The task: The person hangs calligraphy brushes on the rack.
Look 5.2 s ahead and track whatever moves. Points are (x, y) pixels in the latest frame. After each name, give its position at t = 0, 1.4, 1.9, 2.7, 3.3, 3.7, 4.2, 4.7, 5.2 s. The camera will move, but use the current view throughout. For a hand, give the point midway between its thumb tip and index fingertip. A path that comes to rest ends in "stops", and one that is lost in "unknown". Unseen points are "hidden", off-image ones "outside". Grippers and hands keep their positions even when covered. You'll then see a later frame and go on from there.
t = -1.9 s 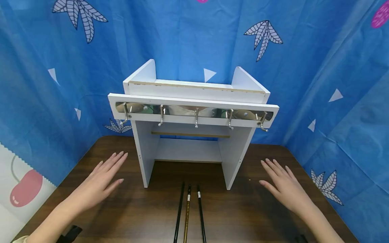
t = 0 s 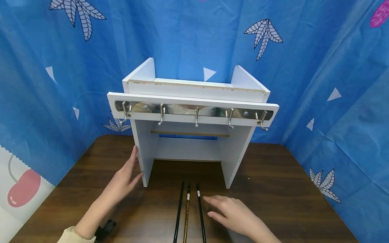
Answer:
black calligraphy brush with white label: (202, 219) (206, 218) (207, 218) (207, 217) (206, 214) (207, 211) (208, 208) stops
right hand: (205, 208) (201, 217) (202, 216) (203, 215) (202, 211) (204, 208) (205, 204) stops

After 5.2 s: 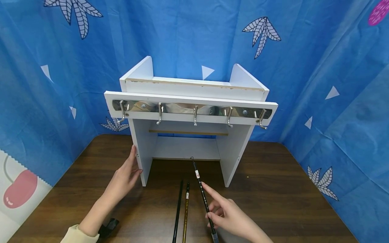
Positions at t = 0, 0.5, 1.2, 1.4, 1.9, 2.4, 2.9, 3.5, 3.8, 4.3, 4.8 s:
black calligraphy brush with white label: (207, 205) (207, 204) (209, 200) (212, 198) (215, 196) (220, 192) (225, 188) (230, 183) stops
right hand: (204, 202) (205, 201) (207, 198) (210, 196) (214, 193) (221, 189) (226, 185) (232, 181) stops

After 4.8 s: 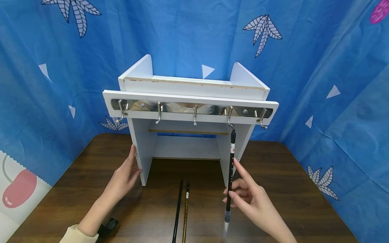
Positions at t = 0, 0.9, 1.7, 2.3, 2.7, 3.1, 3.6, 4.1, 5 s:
black calligraphy brush with white label: (230, 182) (230, 182) (228, 184) (227, 182) (226, 180) (225, 177) (224, 175) (223, 173) (222, 171)
right hand: (233, 179) (233, 179) (231, 180) (230, 181) (229, 178) (228, 176) (226, 175) (226, 173) (225, 171)

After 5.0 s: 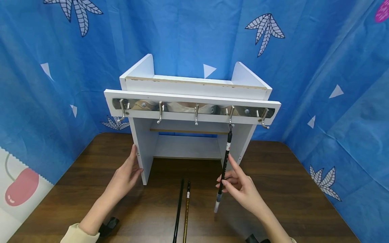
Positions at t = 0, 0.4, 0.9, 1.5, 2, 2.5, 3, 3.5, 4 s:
black calligraphy brush with white label: (224, 171) (224, 170) (223, 168) (222, 168) (222, 167) (220, 161) stops
right hand: (226, 171) (226, 171) (225, 172) (223, 173) (223, 175) (225, 178) (222, 190) (215, 209) (206, 218)

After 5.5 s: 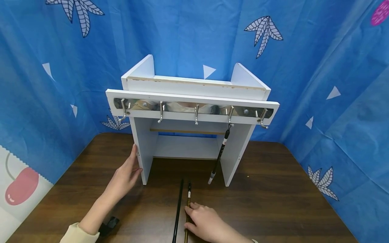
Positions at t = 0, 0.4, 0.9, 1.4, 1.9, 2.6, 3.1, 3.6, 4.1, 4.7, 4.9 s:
brown calligraphy brush: (188, 219) (199, 219) (207, 219) (207, 218) (205, 219) (201, 215) (200, 212) (199, 209) (199, 208) (198, 207) (197, 206)
right hand: (182, 221) (195, 221) (200, 213) (201, 209) (198, 209) (194, 202) (194, 198) (193, 196) (193, 194) stops

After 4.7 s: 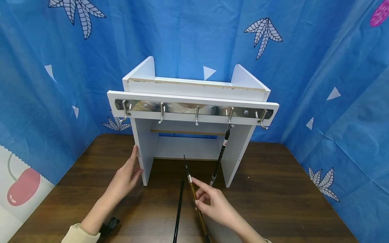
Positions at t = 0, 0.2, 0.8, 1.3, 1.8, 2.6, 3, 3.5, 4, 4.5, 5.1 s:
brown calligraphy brush: (198, 207) (198, 206) (197, 205) (197, 203) (196, 201) (196, 198) (196, 197) (197, 194) (197, 190) (197, 187) (197, 186)
right hand: (192, 193) (192, 192) (191, 190) (192, 188) (193, 187) (194, 182) (194, 181) (195, 177) (197, 173) (197, 171) (196, 168)

